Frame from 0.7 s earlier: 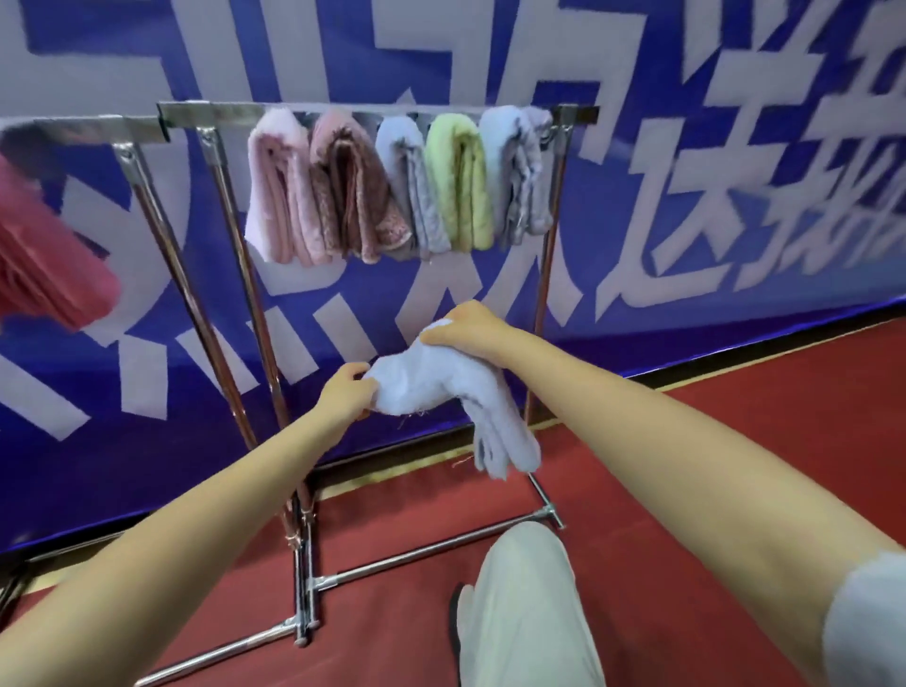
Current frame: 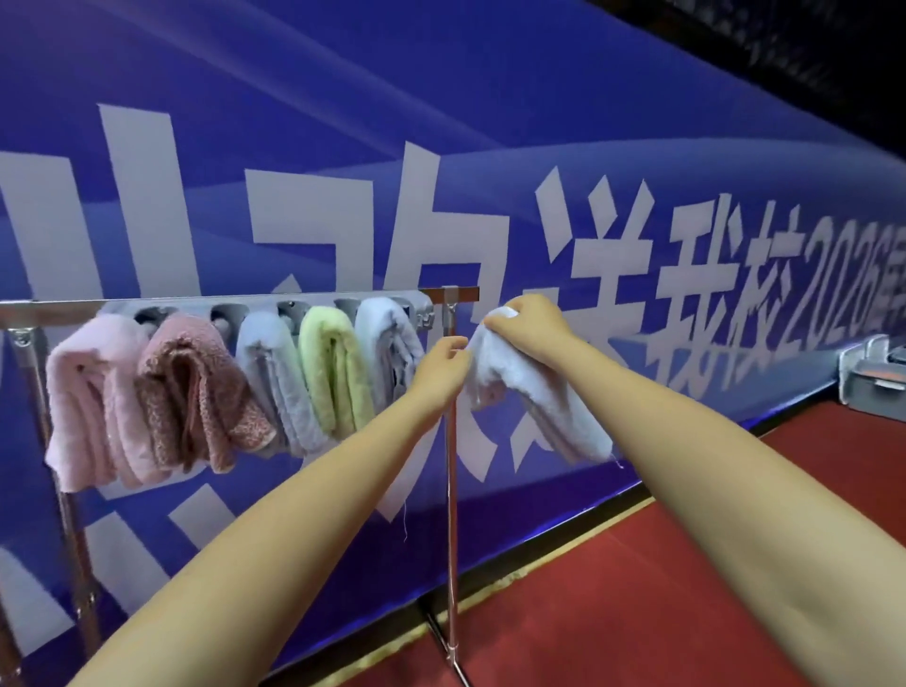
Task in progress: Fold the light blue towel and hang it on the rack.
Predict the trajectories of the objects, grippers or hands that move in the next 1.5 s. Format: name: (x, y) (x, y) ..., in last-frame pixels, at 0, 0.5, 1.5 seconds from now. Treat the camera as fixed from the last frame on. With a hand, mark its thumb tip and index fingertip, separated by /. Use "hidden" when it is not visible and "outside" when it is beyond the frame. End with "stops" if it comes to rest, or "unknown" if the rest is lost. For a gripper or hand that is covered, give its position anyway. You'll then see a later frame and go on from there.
light blue towel: (527, 380) (445, 349) (446, 362)
left hand: (465, 354)/(467, 341) (411, 345)/(410, 337) (423, 335)/(418, 323)
right hand: (493, 320)/(499, 336) (412, 305)/(414, 310) (436, 316)/(431, 306)

